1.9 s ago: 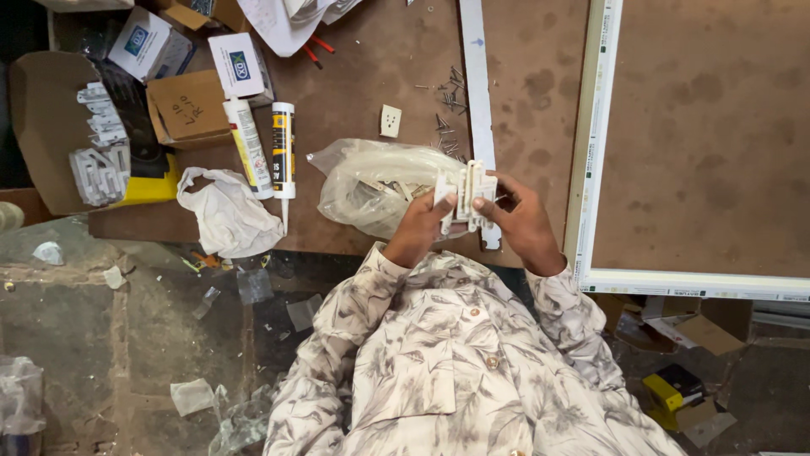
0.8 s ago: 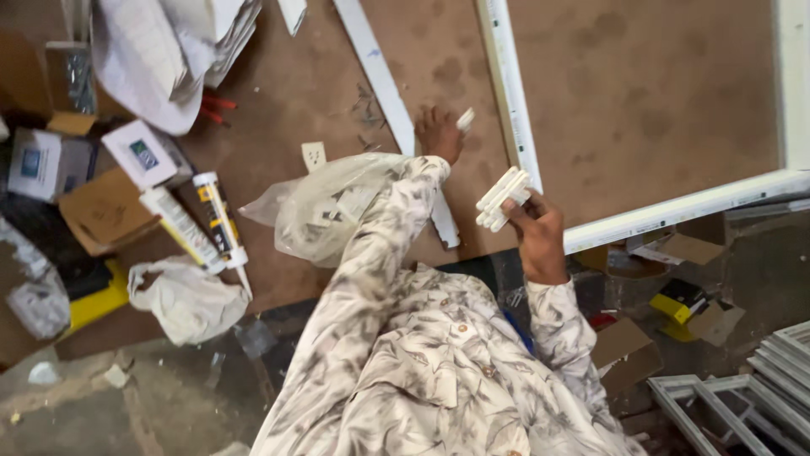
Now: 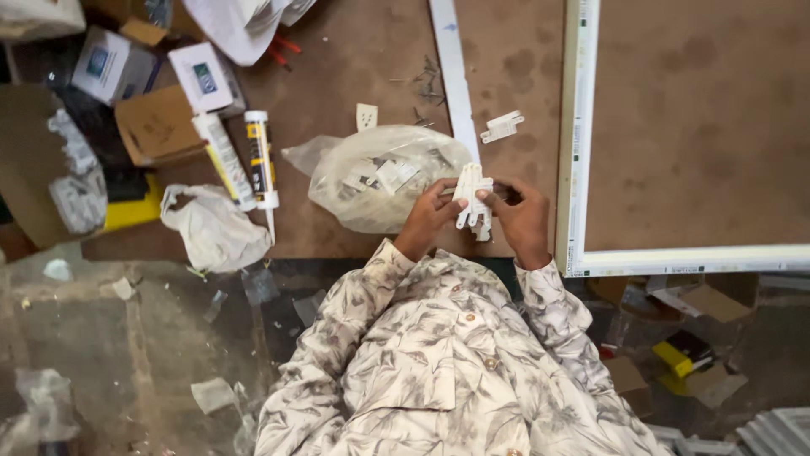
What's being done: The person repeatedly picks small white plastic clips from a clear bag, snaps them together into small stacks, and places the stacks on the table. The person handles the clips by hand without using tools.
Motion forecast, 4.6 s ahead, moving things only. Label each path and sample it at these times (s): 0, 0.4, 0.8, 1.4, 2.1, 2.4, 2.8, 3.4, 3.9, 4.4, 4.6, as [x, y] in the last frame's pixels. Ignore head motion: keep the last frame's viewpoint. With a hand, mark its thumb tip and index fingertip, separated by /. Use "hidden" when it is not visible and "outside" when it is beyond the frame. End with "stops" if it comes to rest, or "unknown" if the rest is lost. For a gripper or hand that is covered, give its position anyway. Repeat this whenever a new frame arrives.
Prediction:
stack of white plastic clips: [471, 196] [473, 192] [404, 226] [359, 200] [423, 169] [442, 180] [449, 181] [354, 193] [347, 211] [376, 193] [357, 197]
white plastic clip: hidden hidden hidden hidden [483, 191] [498, 179] [483, 173] [434, 186] hidden hidden hidden
white plastic clip: hidden hidden hidden hidden hidden hidden hidden hidden [409, 175] [451, 187] [427, 182]
left hand: [464, 199]/[468, 181] [469, 204]/[468, 186] [409, 235]/[406, 228] [338, 185]/[370, 175] [411, 171]/[428, 151] [426, 182]/[448, 154] [434, 188]/[454, 160] [346, 194]/[352, 174] [338, 209]/[343, 192] [364, 189]/[372, 174] [348, 194]/[355, 178]
right hand: [486, 191]/[492, 181] [487, 196]/[486, 184] [511, 144]/[524, 145] [390, 187]/[381, 169] [490, 191]/[467, 193] [515, 182]/[480, 173] [476, 194]/[493, 155] [436, 200]/[438, 177] [419, 173]/[417, 168] [465, 179]/[447, 175] [439, 169]/[435, 153]

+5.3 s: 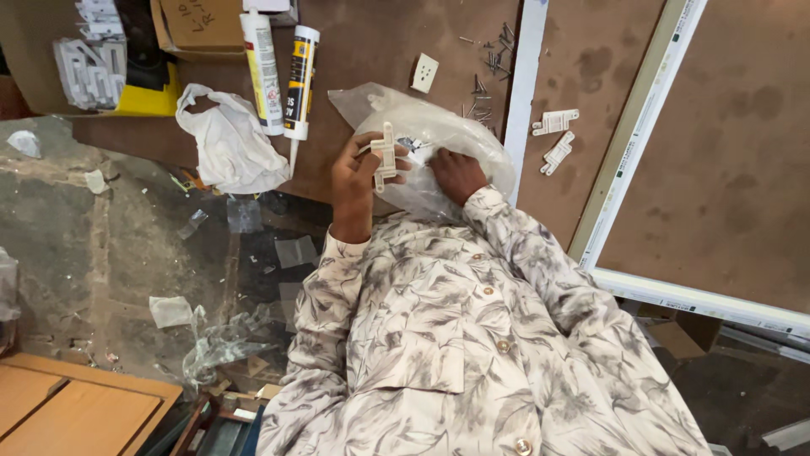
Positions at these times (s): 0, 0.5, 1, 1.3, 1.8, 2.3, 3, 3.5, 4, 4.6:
stack of white plastic clips: [383, 157] [394, 161] [470, 180] [471, 176] [453, 161] [476, 175] [469, 165] [485, 155] [492, 151] [486, 182]
left hand: [377, 151]/[384, 136] [390, 155]/[397, 142] [460, 172]/[457, 149] [469, 165]/[461, 136] [463, 158]/[452, 130] [470, 156]/[479, 134] [441, 138]/[479, 130] [463, 144]/[494, 135] [470, 141]/[493, 141] [491, 182]/[499, 178]
right hand: [433, 170]/[432, 157] [462, 186]/[464, 166] [498, 205]/[475, 169] [505, 209]/[475, 162] [500, 187]/[490, 166] [498, 196]/[492, 180] [457, 193]/[480, 157] [476, 175]/[498, 144] [483, 169]/[511, 142] [486, 192]/[500, 141]

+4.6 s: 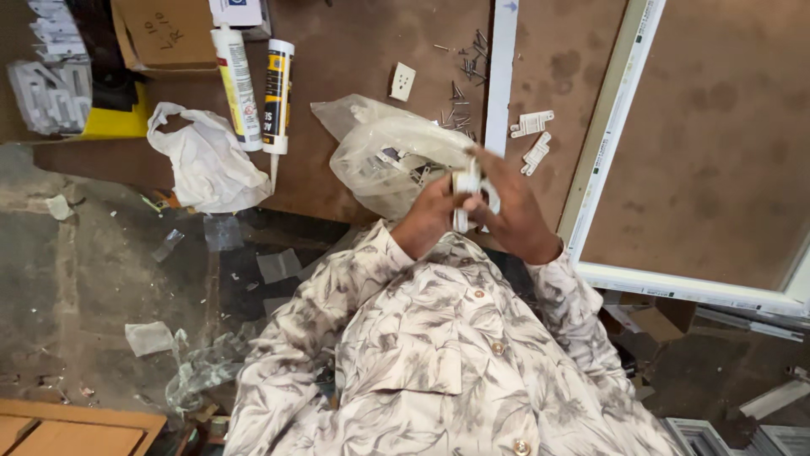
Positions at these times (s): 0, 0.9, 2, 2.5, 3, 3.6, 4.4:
stack of white plastic clips: [466, 193] [417, 223] [369, 227] [365, 212] [422, 182] [445, 167] [459, 201]
left hand: [471, 191]/[478, 187] [433, 224]/[431, 222] [372, 220]/[380, 213] [363, 212]/[374, 192] [409, 188]/[438, 170] [427, 174]/[462, 157] [458, 195]/[478, 192]
right hand: [466, 204]/[476, 153] [376, 146]/[373, 133] [404, 146]/[408, 137] [395, 162]/[402, 140] [423, 210]/[430, 171] [449, 198]/[461, 162] [462, 244]/[473, 163]

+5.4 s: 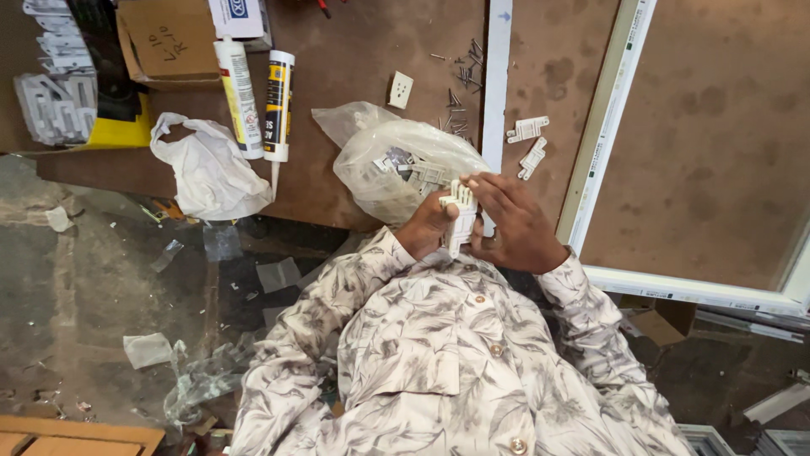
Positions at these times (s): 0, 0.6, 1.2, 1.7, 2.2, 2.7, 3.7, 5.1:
stack of white plastic clips: [459, 214] [467, 227] [467, 231] [468, 233] [468, 225] [471, 237] [479, 243] [476, 200]
left hand: [449, 208]/[479, 209] [480, 242]/[482, 228] [485, 246]/[485, 228] [484, 252]/[480, 234] [487, 261]/[476, 223] [487, 274]/[475, 224] [491, 279]/[483, 240] [479, 220]/[491, 209]
right hand: [470, 235]/[470, 183] [465, 249]/[475, 199] [466, 240]/[483, 197] [464, 242]/[472, 201] [481, 236]/[470, 207] [478, 238]/[474, 215] [482, 254]/[478, 213] [492, 209]/[487, 175]

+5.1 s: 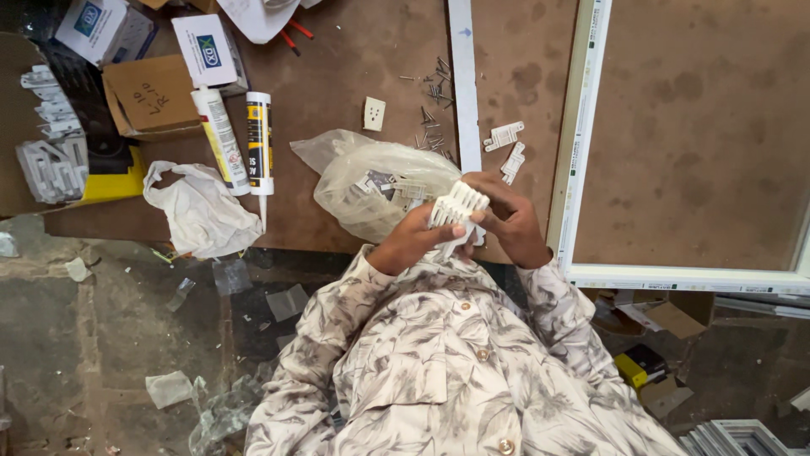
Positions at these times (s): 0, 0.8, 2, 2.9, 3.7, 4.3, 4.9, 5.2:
stack of white plastic clips: [458, 210] [444, 194] [442, 198] [442, 197] [400, 197] [421, 209] stops
white plastic clip: hidden hidden [480, 198] [466, 192] [518, 200] stops
left hand: [463, 229]/[474, 217] [459, 207]/[457, 194] [460, 215]/[459, 200] [452, 206]/[457, 187] [403, 193]/[417, 181] [427, 204]/[442, 200] [429, 207]/[446, 204] [429, 208]/[447, 206]
right hand: [473, 218]/[466, 185] [485, 197]/[489, 195] [475, 209]/[495, 181] [455, 212]/[471, 191] [511, 206]/[517, 206] [509, 199]/[521, 202] stops

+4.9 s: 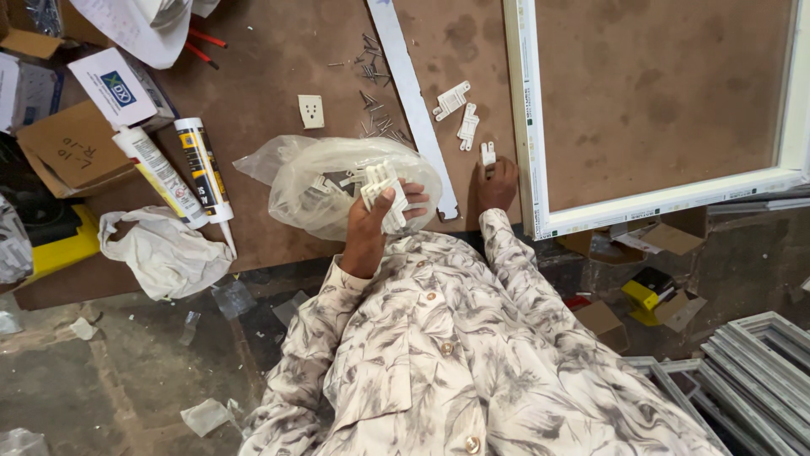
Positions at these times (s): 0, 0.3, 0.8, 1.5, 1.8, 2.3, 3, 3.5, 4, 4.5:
stack of white plastic clips: [383, 194] [385, 195] [398, 190] [397, 179] [397, 174] [397, 176] [398, 177] [391, 185] [370, 189] [374, 187]
white plastic clip: hidden hidden hidden hidden hidden hidden hidden [403, 182] [476, 80] [489, 51]
left hand: [386, 189]/[406, 182] [388, 190]/[408, 183] [401, 188]/[416, 182] [396, 177]/[409, 155] [397, 176]/[413, 151] [394, 177]/[417, 151] [398, 179]/[417, 151] [398, 196]/[410, 161] [372, 187]/[382, 168] [373, 187]/[388, 164]
right hand: [478, 156]/[489, 164] [479, 157]/[490, 165] [430, 188]/[439, 170] [409, 186]/[416, 164] [408, 190]/[412, 167] [406, 187]/[414, 169] [405, 191]/[414, 170] [403, 203]/[411, 182] [466, 95]/[480, 88] [478, 52]/[494, 52]

